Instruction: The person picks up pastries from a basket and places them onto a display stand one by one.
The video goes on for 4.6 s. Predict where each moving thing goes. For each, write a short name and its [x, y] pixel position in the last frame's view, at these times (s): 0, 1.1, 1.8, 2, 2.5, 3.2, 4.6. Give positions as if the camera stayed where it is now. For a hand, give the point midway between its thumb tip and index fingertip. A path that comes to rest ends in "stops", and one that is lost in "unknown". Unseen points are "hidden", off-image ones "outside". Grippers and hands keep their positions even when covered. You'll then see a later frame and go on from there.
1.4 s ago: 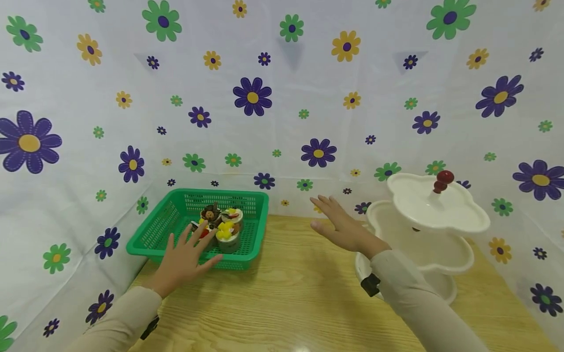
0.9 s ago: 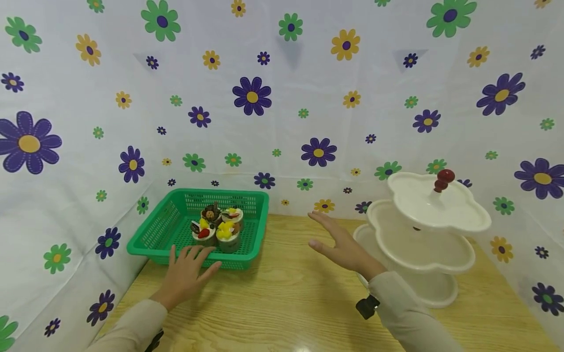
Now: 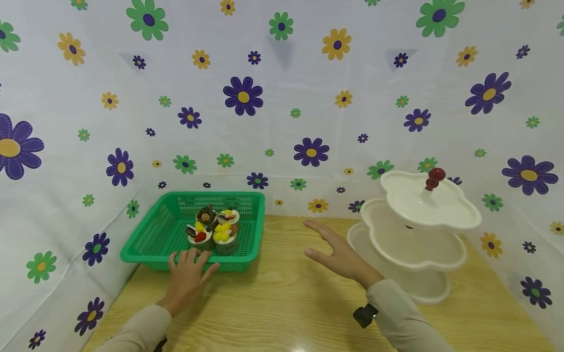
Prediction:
green plastic basket: [197, 231] [263, 241] [287, 242] stops
left hand: [221, 258] [287, 273] [315, 275] [316, 275] [316, 274] [269, 269] [267, 271]
right hand: [306, 234] [335, 241] [345, 245] [345, 245] [341, 243] [332, 237] [314, 242]

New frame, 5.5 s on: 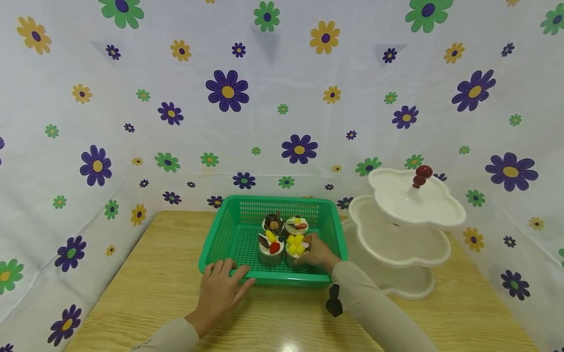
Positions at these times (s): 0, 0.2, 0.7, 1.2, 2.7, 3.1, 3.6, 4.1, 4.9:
pastry cup with yellow mango cubes: [297, 250] [297, 250] [300, 236] [317, 208] [405, 192] stops
right hand: [301, 248] [300, 249] [302, 234] [320, 206] [405, 188] [404, 189] [405, 189] [407, 187] [351, 190]

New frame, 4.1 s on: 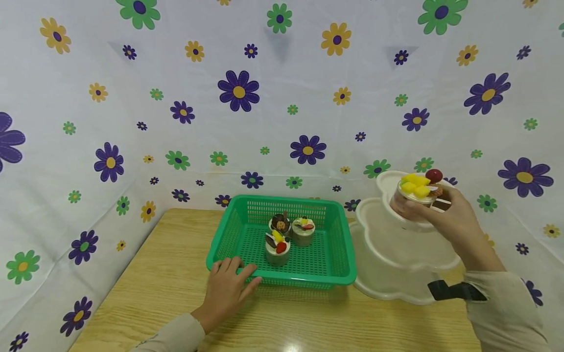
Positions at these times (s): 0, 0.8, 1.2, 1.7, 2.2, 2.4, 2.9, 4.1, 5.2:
pastry cup with red strawberry: [277, 249] [277, 249] [277, 249] [277, 249] [277, 248] [277, 247] [278, 247] [285, 232] [331, 219]
right hand: [417, 189] [360, 191] [301, 219] [286, 237] [282, 242] [282, 243] [282, 244] [289, 228] [333, 215]

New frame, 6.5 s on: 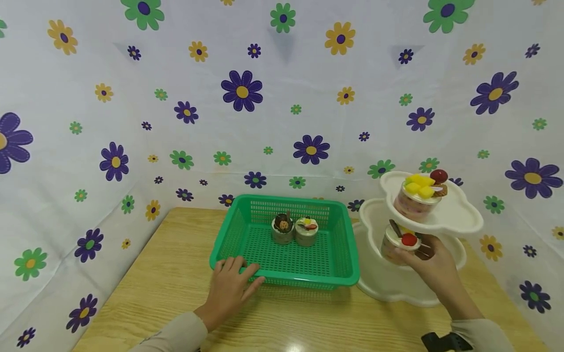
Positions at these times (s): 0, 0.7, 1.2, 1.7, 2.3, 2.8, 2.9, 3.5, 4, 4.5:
right hand: [403, 236] [403, 238] [403, 238] [405, 239] [405, 252] [348, 229] [338, 219] [311, 189] [314, 208] [310, 225]

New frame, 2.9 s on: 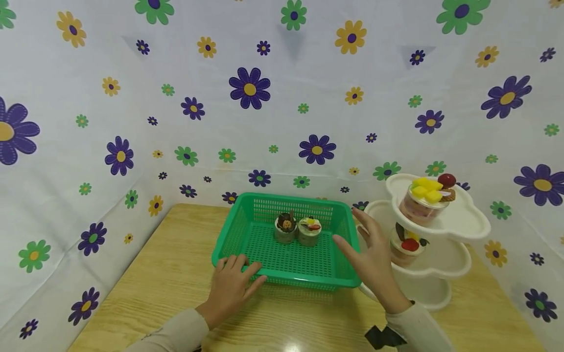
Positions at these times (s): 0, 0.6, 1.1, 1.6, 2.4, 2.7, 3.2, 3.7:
pastry cup with cream and fruit slices: [309, 231] [309, 231] [309, 231] [310, 231] [309, 231] [309, 229] [311, 216] [319, 213]
right hand: [344, 221] [317, 189] [318, 209] [313, 226] [313, 227] [312, 224] [313, 211] [321, 209]

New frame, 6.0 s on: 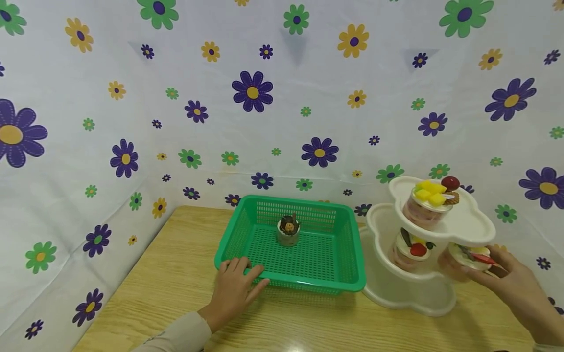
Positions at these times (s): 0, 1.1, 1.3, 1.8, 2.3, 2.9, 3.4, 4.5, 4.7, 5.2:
right hand: [469, 248] [456, 249] stops

